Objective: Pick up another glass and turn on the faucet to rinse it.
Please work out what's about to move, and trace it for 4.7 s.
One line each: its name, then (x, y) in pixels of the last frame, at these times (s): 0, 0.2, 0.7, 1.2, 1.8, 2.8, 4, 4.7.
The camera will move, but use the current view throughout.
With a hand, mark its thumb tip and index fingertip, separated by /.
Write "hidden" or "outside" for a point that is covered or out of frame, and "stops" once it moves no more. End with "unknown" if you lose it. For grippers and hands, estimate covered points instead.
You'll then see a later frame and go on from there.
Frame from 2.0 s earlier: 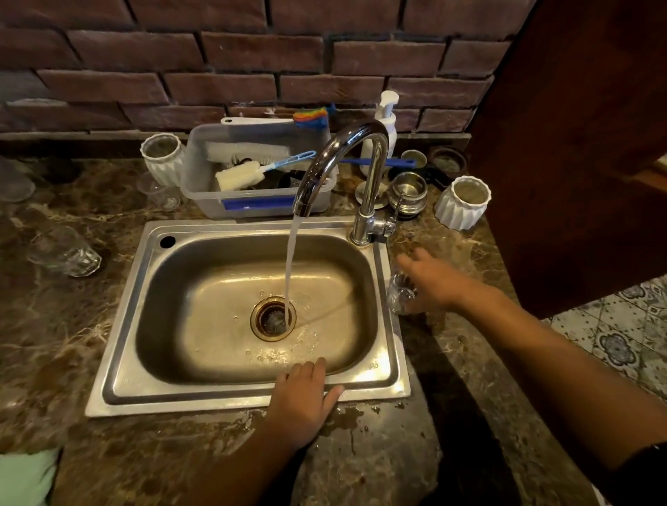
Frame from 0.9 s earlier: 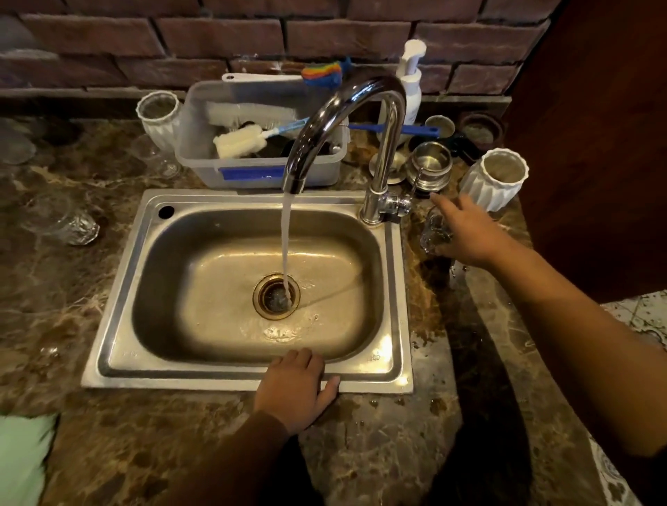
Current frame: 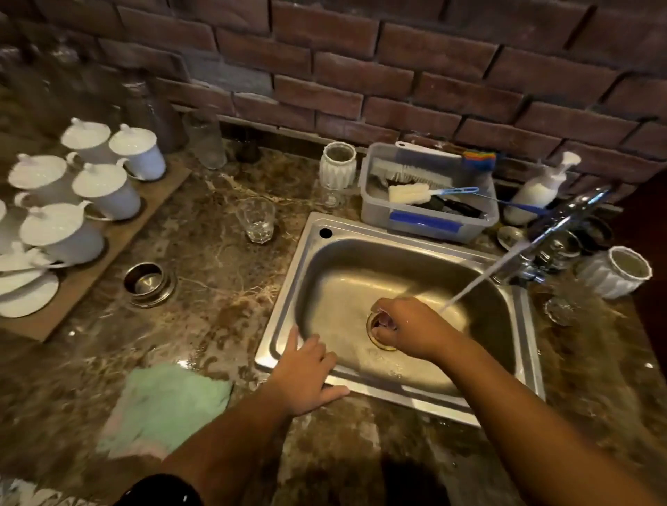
clear faceted drinking glass: (257, 220) (257, 220) (252, 222) (268, 233) (413, 299) (465, 284) (454, 290) (454, 284)
left hand: (349, 386)/(329, 360) (331, 386)/(310, 360) (329, 380)/(309, 356) (327, 378)/(311, 347) (365, 326)/(350, 313) (452, 270)/(467, 283) (450, 271)/(453, 284) (458, 268)/(468, 282)
right hand: (372, 331)/(371, 313) (307, 291)/(307, 260) (249, 237)/(241, 192) (262, 245)/(255, 208) (409, 321)/(404, 261) (469, 294)/(480, 261) (457, 309)/(442, 297) (453, 307)/(443, 303)

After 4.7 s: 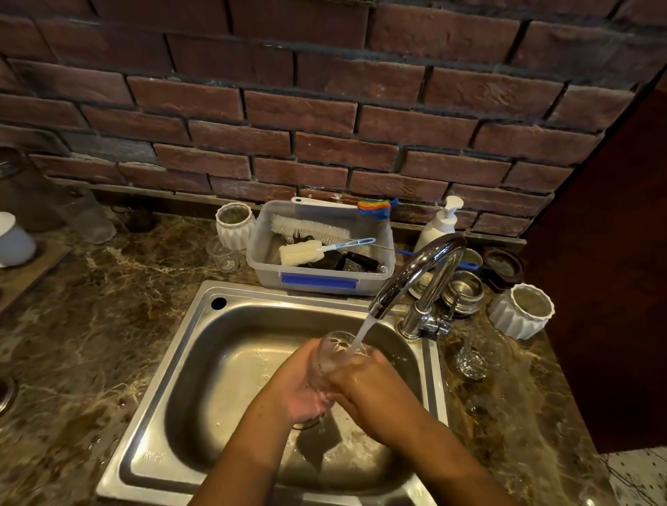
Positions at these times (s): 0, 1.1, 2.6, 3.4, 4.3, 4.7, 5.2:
clear faceted drinking glass: (337, 358) (348, 360) (336, 354) (338, 350) (337, 344) (352, 357) (338, 346)
left hand: (335, 341)/(350, 354) (333, 334)/(344, 340) (338, 341)/(345, 359) (340, 335)/(352, 350) (339, 332)/(350, 346) (352, 325)/(353, 328) (340, 335)/(347, 350)
right hand: (326, 392)/(316, 388) (342, 343)/(331, 357) (309, 378)/(305, 371) (309, 372)/(309, 370) (309, 367)/(308, 369) (360, 333)/(342, 333) (308, 359)/(308, 362)

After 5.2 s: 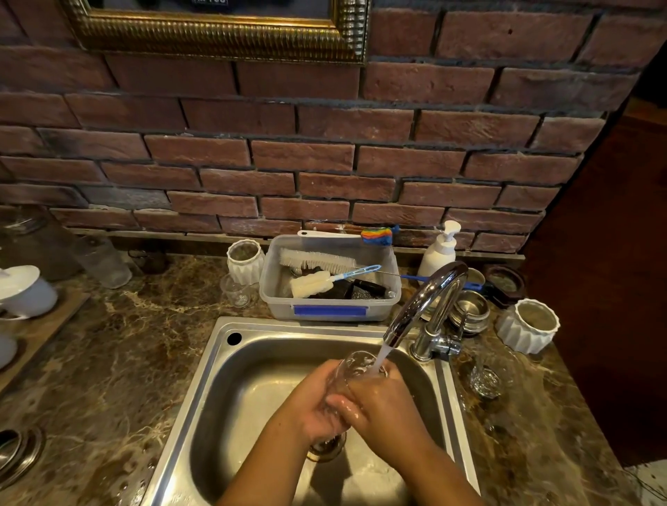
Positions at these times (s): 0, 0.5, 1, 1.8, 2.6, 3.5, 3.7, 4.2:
clear faceted drinking glass: (356, 376) (369, 385) (360, 372) (358, 380) (360, 370) (356, 369) (352, 369) (364, 384)
left hand: (358, 364)/(365, 379) (364, 350)/(369, 353) (356, 363)/(368, 375) (360, 372)/(371, 389) (357, 362)/(367, 375) (353, 358)/(363, 369) (350, 356)/(360, 367) (356, 352)/(361, 358)
right hand: (331, 391)/(329, 393) (370, 359)/(355, 363) (333, 379)/(337, 396) (328, 391)/(331, 395) (338, 383)/(341, 398) (341, 371)/(336, 387) (334, 382)/(334, 391) (364, 352)/(350, 363)

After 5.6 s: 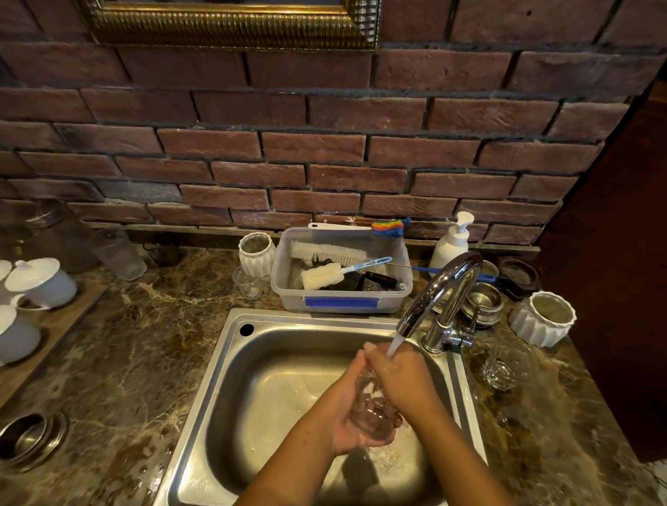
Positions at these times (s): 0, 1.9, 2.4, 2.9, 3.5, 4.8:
clear faceted drinking glass: (374, 403) (365, 381) (370, 373) (364, 370) (373, 372) (376, 368)
left hand: (370, 350)/(399, 386) (348, 337)/(382, 347) (359, 338)/(386, 356) (347, 338)/(383, 355) (362, 346)/(383, 359) (346, 343)/(370, 341)
right hand: (369, 343)/(367, 365) (343, 344)/(354, 350) (373, 323)/(368, 322) (359, 322)/(370, 328) (383, 333)/(372, 342) (357, 399)/(376, 339)

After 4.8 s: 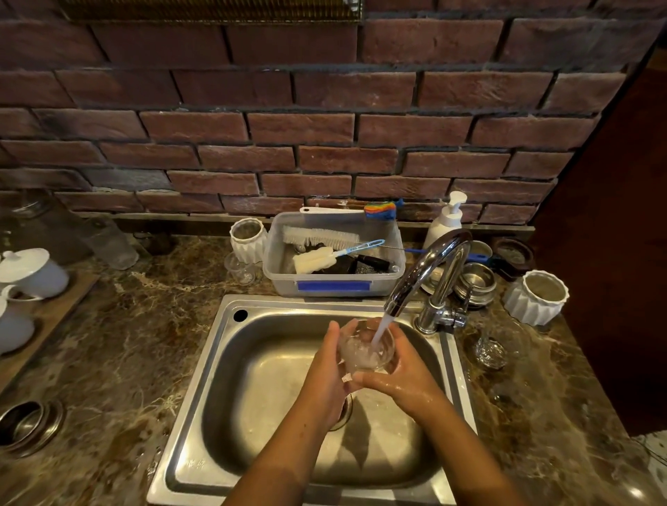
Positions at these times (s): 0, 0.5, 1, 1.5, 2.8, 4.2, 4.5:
clear faceted drinking glass: (366, 348) (363, 358) (363, 358) (365, 356) (355, 397) (453, 429) (494, 394)
left hand: (336, 324)/(361, 322) (342, 327)/(361, 323) (350, 329)/(363, 322) (350, 328)/(363, 320) (342, 381)/(368, 406) outside/(383, 467) outside/(354, 501)
right hand: (347, 379)/(366, 320) (345, 389)/(361, 333) (350, 391)/(363, 335) (350, 384)/(363, 332) (350, 392)/(339, 410) outside/(449, 429) (527, 453)/(492, 382)

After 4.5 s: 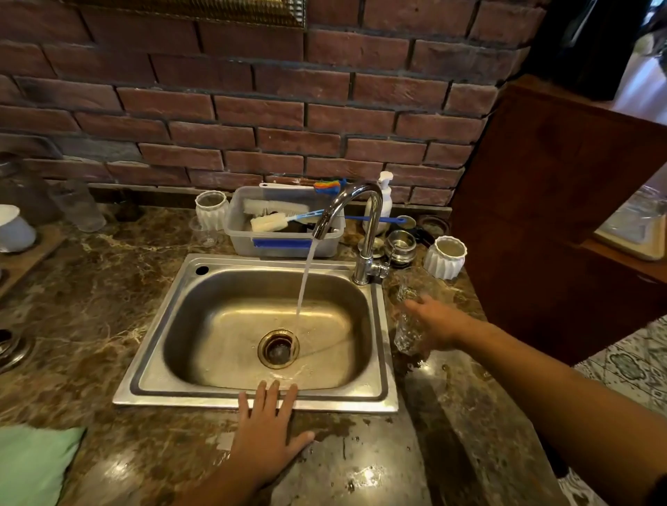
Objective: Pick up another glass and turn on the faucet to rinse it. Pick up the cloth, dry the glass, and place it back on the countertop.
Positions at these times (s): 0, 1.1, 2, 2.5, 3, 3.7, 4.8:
clear faceted drinking glass: (411, 330) (418, 331) (432, 333) stops
green cloth: (33, 466) (33, 466) (33, 466) (33, 466) (33, 466) (33, 466) (28, 486)
left hand: (315, 430)/(292, 404) (311, 428)/(290, 404) (309, 444)/(290, 410) (307, 442)/(288, 405) (304, 425)/(291, 403) (295, 415)/(297, 388) (22, 447)/(31, 426)
right hand: (416, 346)/(397, 302) (410, 323)/(413, 281) (378, 258)/(394, 258) (376, 267)/(392, 255) (376, 267)/(392, 255) (338, 306)/(340, 297) (51, 446)/(68, 417)

